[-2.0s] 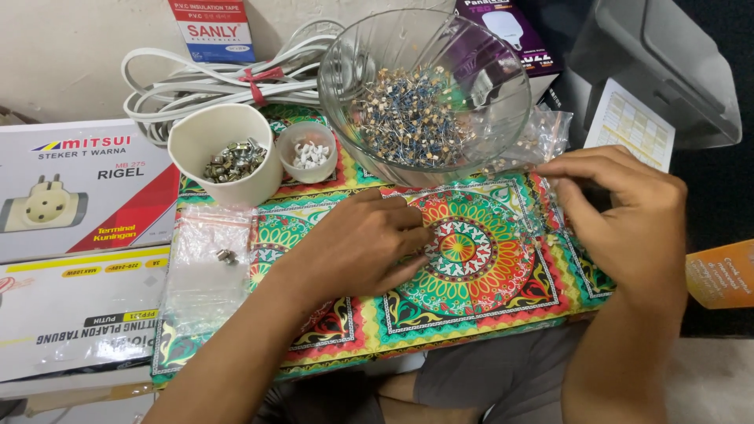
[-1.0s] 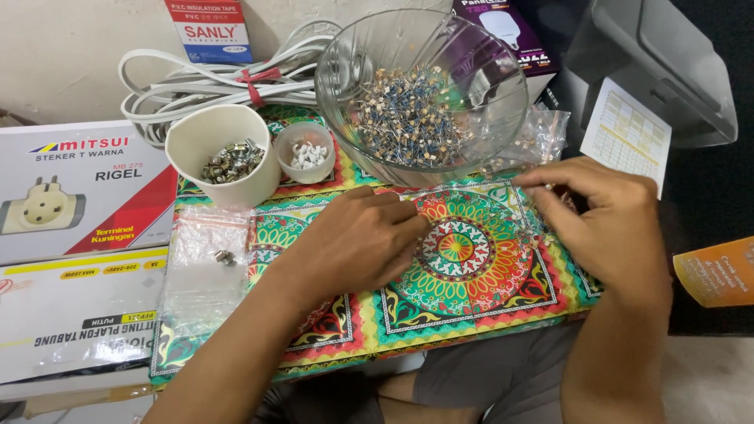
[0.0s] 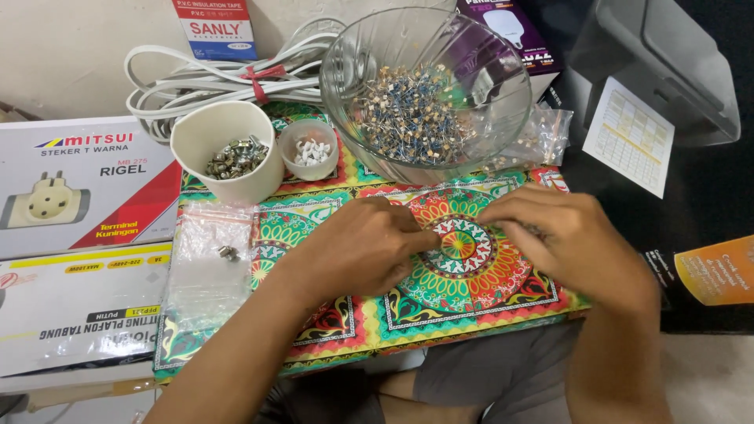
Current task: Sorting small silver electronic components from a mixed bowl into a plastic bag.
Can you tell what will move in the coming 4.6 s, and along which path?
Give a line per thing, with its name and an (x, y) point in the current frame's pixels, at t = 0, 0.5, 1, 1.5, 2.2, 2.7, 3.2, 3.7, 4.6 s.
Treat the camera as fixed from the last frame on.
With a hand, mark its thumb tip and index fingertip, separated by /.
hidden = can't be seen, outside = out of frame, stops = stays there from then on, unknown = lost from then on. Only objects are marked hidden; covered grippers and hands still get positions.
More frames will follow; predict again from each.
bunch of small silver components: (530, 230) (528, 220) (556, 207) (530, 224) (551, 214) (519, 221) (435, 252) (433, 251) (543, 206)
left hand: (403, 255)/(428, 244) (406, 260)/(412, 249) (406, 252)/(408, 248) (407, 253)/(410, 247) (408, 250)/(406, 247) (410, 249)/(410, 246) (428, 237)/(408, 237) (421, 288)/(411, 249) (446, 258)/(426, 230)
right hand: (502, 220)/(482, 222) (509, 226)/(498, 203) (540, 205)/(527, 186) (519, 226)/(505, 220) (521, 212)/(518, 204) (511, 219)/(500, 212) (437, 245)/(444, 251) (435, 268)/(432, 258) (535, 208)/(518, 196)

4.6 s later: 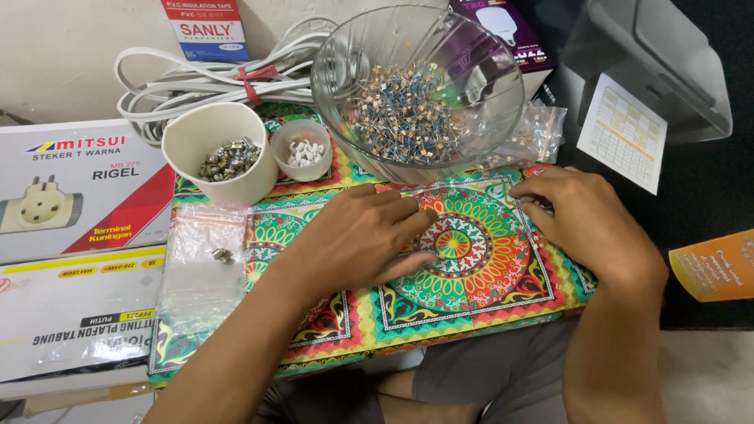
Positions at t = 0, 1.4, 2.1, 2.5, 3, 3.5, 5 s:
bunch of small silver components: (537, 203) (543, 206) (541, 209) (468, 227) (470, 234) (474, 228) (493, 217)
left hand: (439, 257)/(419, 229) (434, 255)/(419, 230) (439, 255)/(427, 221) (428, 239)/(411, 226) (416, 233)/(406, 239) (407, 238)/(397, 243) (402, 247)/(396, 249)
right hand: (529, 205)/(512, 193) (540, 191)/(530, 174) (500, 204)/(499, 195) (433, 234)/(439, 231) (444, 234)/(431, 236) (453, 237)/(438, 222) (463, 219)/(461, 216)

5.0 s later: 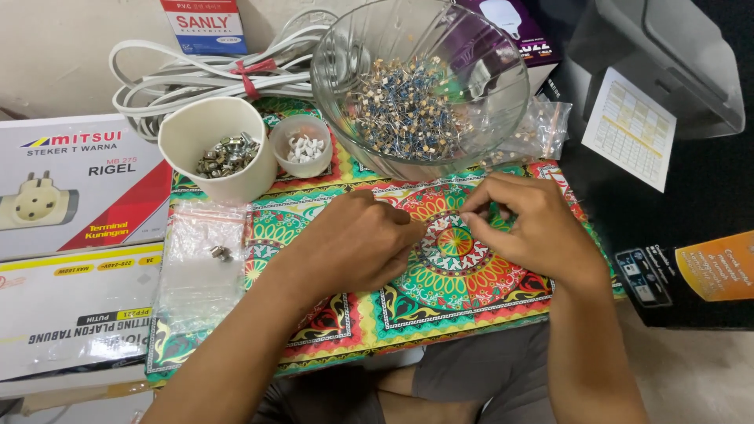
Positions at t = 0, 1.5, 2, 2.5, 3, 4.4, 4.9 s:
bunch of small silver components: (497, 214) (553, 203) (539, 204) (534, 204) (554, 195) (484, 214) (475, 224)
left hand: (405, 244)/(398, 246) (416, 272)/(418, 253) (426, 255)/(423, 237) (429, 246)/(420, 236) (427, 238)/(410, 235) (414, 218)/(414, 214) (412, 240)/(406, 247)
right hand: (467, 216)/(464, 213) (526, 198)/(513, 185) (529, 203)/(512, 199) (511, 210)/(511, 203) (530, 194)/(522, 187) (456, 217)/(448, 208) (445, 229)/(433, 226)

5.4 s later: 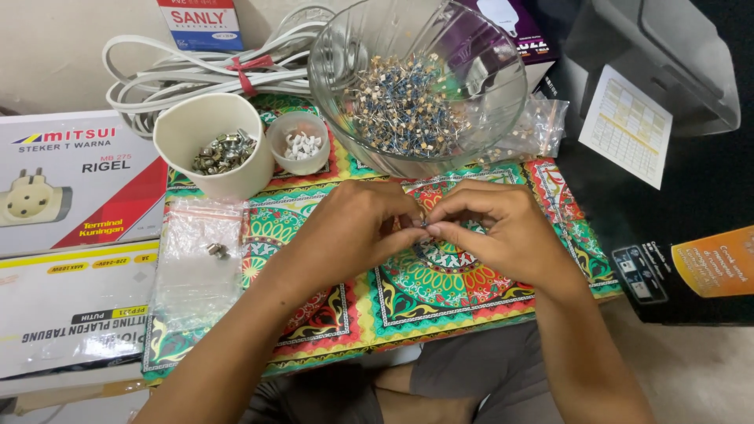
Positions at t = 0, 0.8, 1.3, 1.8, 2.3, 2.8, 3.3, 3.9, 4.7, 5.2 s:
bunch of small silver components: (469, 221) (453, 239) (482, 228) (566, 207) (545, 203) (554, 179) (555, 196) (562, 195) (534, 199) (561, 188)
left hand: (420, 234)/(415, 234) (395, 236)/(393, 237) (392, 238)/(405, 231) (399, 236)/(402, 237) (394, 230)/(401, 226) (396, 229)/(404, 226) (397, 229)/(399, 230) stops
right hand: (434, 227)/(427, 222) (430, 233)/(418, 236) (444, 221)/(431, 219) (536, 199)/(520, 185) (529, 210)/(518, 188) (539, 178)/(531, 161) (543, 205)/(536, 184) (540, 195)/(534, 185) (522, 203)/(512, 191) (533, 187)/(530, 172)

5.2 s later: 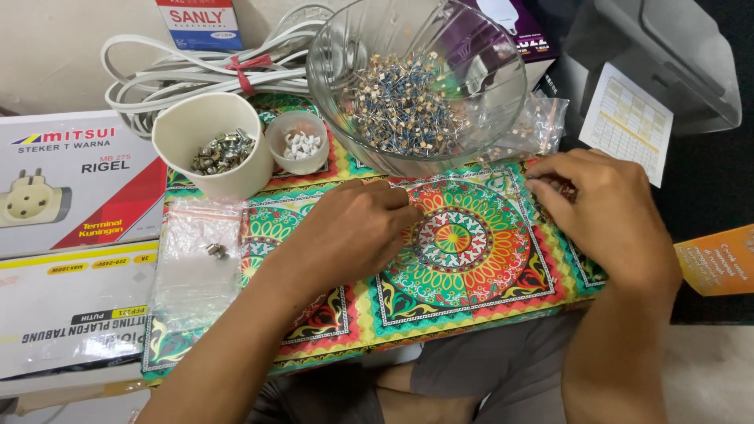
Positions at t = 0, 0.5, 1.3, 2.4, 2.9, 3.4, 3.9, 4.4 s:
bunch of small silver components: (561, 187) (581, 175) (558, 182) (427, 232) (519, 192) (497, 199) (563, 179) (434, 243)
left hand: (400, 227)/(398, 231) (398, 227)/(398, 229) (398, 226)/(399, 229) (396, 226)/(410, 222) (393, 247)/(430, 241) (400, 228)/(404, 229) (400, 222)/(405, 225) (395, 218)/(397, 219)
right hand: (533, 186)/(530, 171) (549, 162)/(547, 159) (556, 156)/(555, 154) (447, 227)/(430, 216) (503, 195)/(490, 177) (485, 199)/(469, 187) (537, 161)/(524, 154) (446, 232)/(438, 234)

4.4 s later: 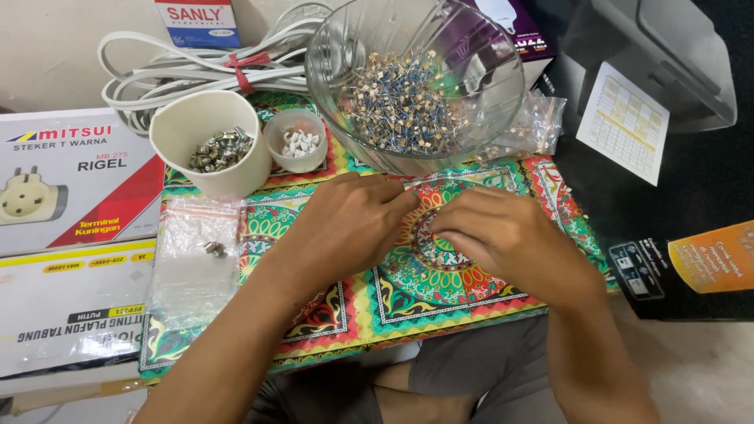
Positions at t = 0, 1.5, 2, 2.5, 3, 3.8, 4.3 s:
bunch of small silver components: (431, 241) (505, 208) (429, 247) hidden hidden hidden hidden
left hand: (392, 217)/(394, 218) (402, 228)/(397, 232) (398, 209)/(391, 219) (374, 205)/(368, 226) (181, 236)/(165, 266) (153, 237)/(149, 259) (123, 228)/(114, 230)
right hand: (443, 230)/(435, 232) (484, 202)/(473, 199) (425, 237)/(427, 237) (402, 259)/(408, 238) (411, 236)/(428, 238) stops

